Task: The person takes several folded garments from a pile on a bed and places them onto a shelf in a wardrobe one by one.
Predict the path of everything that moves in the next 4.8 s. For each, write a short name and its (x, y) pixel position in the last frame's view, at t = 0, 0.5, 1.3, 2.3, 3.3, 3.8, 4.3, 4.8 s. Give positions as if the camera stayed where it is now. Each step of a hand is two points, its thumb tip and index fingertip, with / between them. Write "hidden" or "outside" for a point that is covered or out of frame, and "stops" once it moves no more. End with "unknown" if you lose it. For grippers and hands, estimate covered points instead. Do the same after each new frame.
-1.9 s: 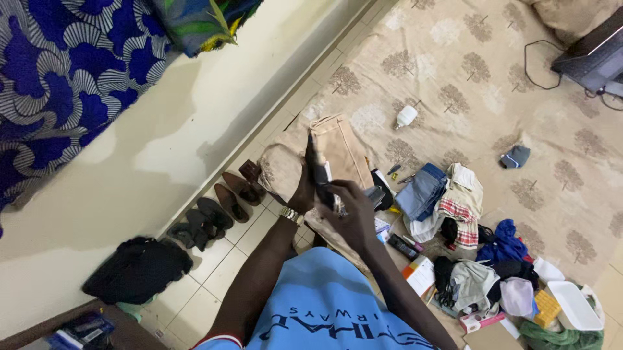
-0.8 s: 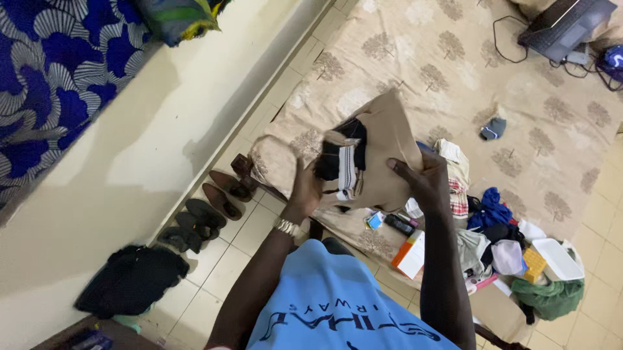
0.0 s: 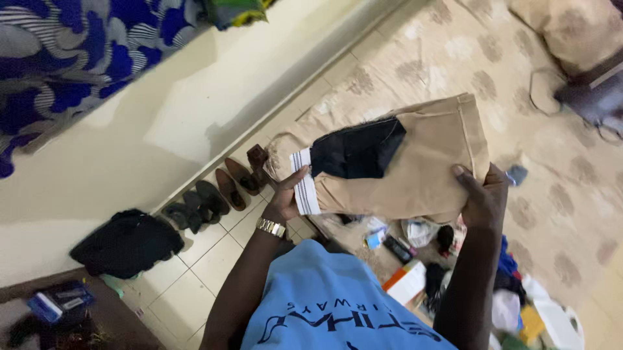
beige shorts with black lining and striped waistband: (389, 163) (299, 174) (253, 251) outside outside outside outside outside
left hand: (303, 171)/(308, 169) (252, 195)/(269, 189) (213, 279)/(232, 266) outside outside outside outside outside
right hand: (456, 171)/(461, 154) (354, 191)/(357, 172) (277, 233)/(272, 217) outside/(164, 336) outside outside outside outside

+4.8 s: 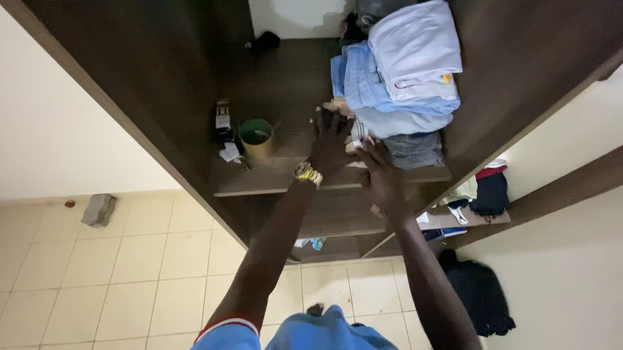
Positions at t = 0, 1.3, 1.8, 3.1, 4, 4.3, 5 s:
left hand: (362, 158)/(352, 117) outside outside outside outside unknown
right hand: (367, 169)/(358, 144) outside outside outside outside outside outside

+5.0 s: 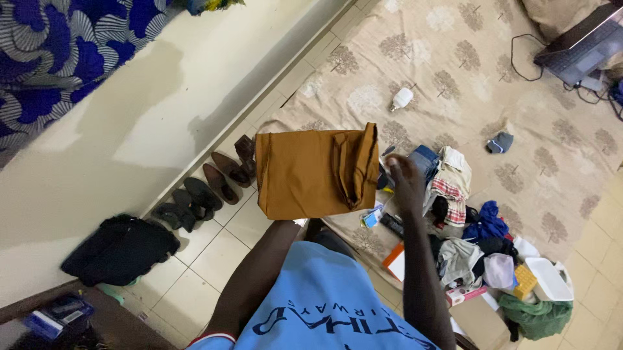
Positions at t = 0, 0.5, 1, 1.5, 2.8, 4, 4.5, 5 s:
folded mustard-brown trousers: (317, 172) (310, 179) (269, 214) (208, 282) outside outside outside outside
left hand: (289, 163)/(315, 156) (265, 179)/(288, 169) (242, 224)/(259, 207) (204, 276)/(216, 250) outside outside outside outside
right hand: (394, 158)/(394, 154) (349, 177)/(350, 158) (295, 209)/(298, 193) (226, 314)/(210, 295) outside outside outside outside

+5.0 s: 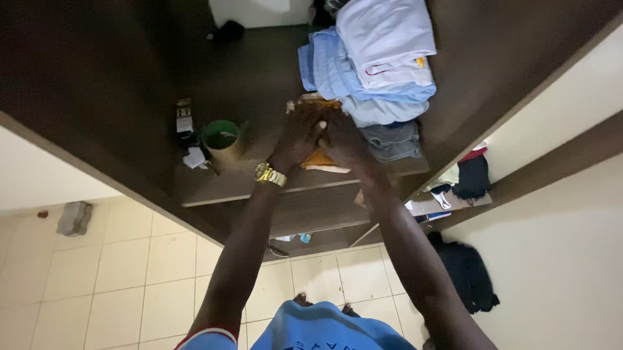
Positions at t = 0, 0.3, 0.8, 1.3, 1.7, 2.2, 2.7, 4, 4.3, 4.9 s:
folded mustard-brown trousers: (319, 138) (323, 143) (338, 139) stops
left hand: (323, 119)/(325, 104) (330, 115)/(325, 106) (325, 165)/(311, 128) (345, 170)/(310, 130) (389, 268)/(387, 257) (287, 336)/(288, 325) (330, 316)/(331, 302) outside outside outside
right hand: (319, 130)/(321, 113) (327, 118)/(326, 112) (541, 251)/(471, 212) (351, 271)/(356, 265) (391, 284)/(393, 278) (451, 341)/(454, 333) outside outside outside outside

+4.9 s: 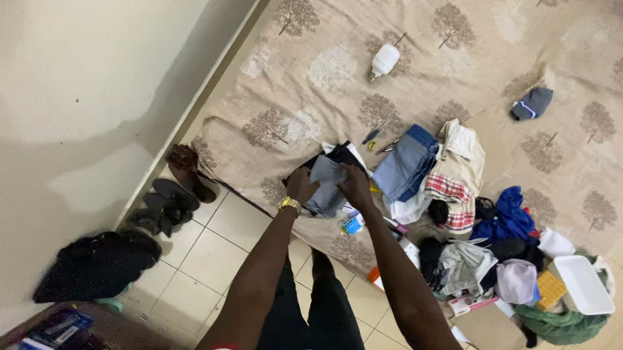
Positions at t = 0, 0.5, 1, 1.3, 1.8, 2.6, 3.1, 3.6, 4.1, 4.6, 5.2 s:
folded grey jeans with checked lining: (327, 184) (331, 215) outside outside outside outside outside outside outside outside outside
left hand: (321, 184)/(308, 170) (310, 222)/(303, 194) outside outside outside outside outside unknown
right hand: (337, 183)/(344, 162) (356, 229)/(348, 209) outside outside outside outside outside unknown

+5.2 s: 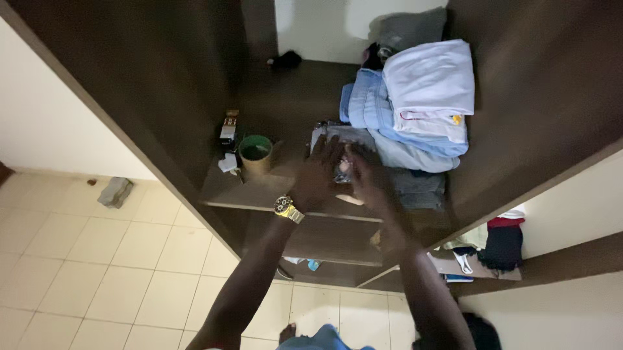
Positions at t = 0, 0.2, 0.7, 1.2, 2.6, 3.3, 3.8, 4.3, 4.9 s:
left hand: (356, 191)/(343, 140) (352, 191)/(344, 141) (354, 192)/(344, 146) (416, 317)/(444, 271) outside outside outside outside outside
right hand: (347, 164)/(349, 146) (341, 169)/(347, 143) (364, 230)/(377, 197) (432, 312)/(460, 292) outside outside outside outside outside

